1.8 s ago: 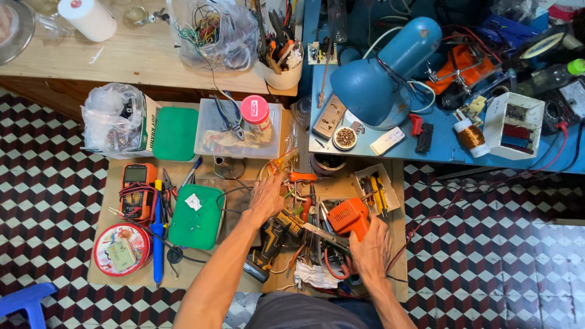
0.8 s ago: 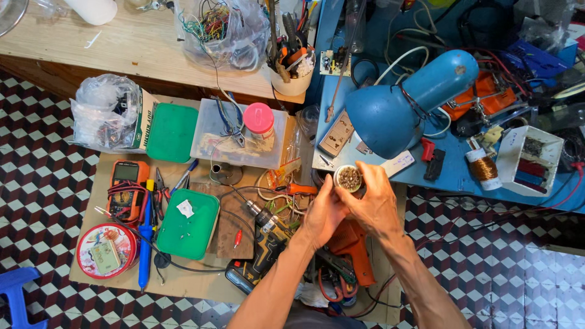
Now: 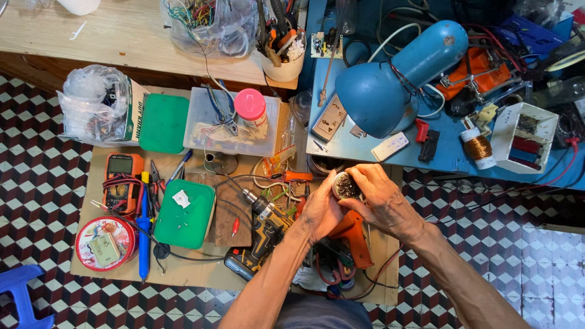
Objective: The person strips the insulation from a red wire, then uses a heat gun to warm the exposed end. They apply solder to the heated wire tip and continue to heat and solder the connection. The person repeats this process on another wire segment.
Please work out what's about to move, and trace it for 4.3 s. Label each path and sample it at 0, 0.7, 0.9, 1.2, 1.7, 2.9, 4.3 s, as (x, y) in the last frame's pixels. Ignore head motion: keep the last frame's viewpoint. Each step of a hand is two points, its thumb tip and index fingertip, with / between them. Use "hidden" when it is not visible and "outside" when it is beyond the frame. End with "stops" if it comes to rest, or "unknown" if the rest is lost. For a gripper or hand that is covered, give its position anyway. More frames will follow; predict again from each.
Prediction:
round lid with solder scraps: (346, 186) (348, 188) (344, 198) (349, 188) (347, 180) (338, 184) (342, 182)
small white tub of amber flux: (344, 187) (345, 190) (340, 200) (345, 188) (344, 181) (336, 186) (338, 184)
right hand: (344, 205)/(349, 168) (339, 206)/(348, 178) (344, 215)/(340, 182) (342, 203)/(353, 174) (346, 199)/(348, 166) (345, 183)/(343, 178) (340, 197)/(336, 165)

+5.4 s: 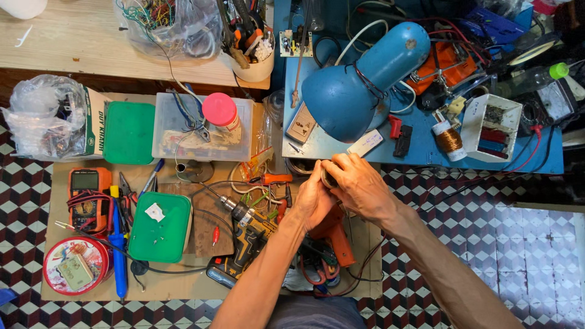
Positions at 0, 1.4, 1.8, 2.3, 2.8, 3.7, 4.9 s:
orange soldering gun: (334, 231) (334, 231) (334, 231) (334, 231) (334, 223) (398, 256) (366, 174)
round lid with solder scraps: (329, 176) (394, 164) (421, 149) (418, 138) stops
small white tub of amber flux: (326, 177) (329, 165) (324, 159) (321, 157) (324, 149) stops
left hand: (316, 161)/(336, 159) (308, 154)/(335, 161) (306, 153)/(324, 156) (304, 154)/(311, 155) (311, 167)/(303, 161) (283, 174)/(291, 155) (292, 153)/(290, 146)
right hand: (332, 192)/(322, 164) (386, 179)/(391, 149) (415, 159)/(430, 134) (413, 154)/(428, 127) (333, 246)/(347, 223) (370, 273)/(367, 252) (341, 185)/(347, 186)

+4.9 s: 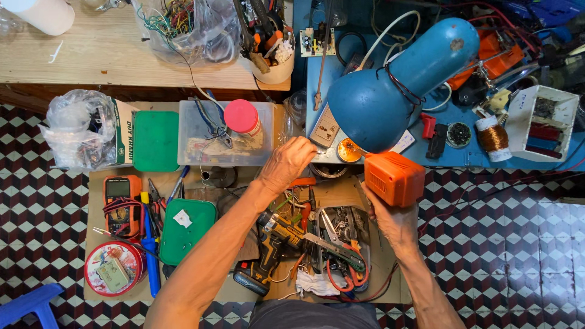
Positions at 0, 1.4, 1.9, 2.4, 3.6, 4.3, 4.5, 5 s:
orange soldering gun: (393, 181) (386, 192) (380, 188) (376, 184) (373, 183) stops
right hand: (366, 190)/(372, 189) (359, 203)/(361, 200) (351, 198)/(353, 198) (349, 194)/(350, 197) (346, 194)/(347, 198) (345, 190)/(347, 191) stops

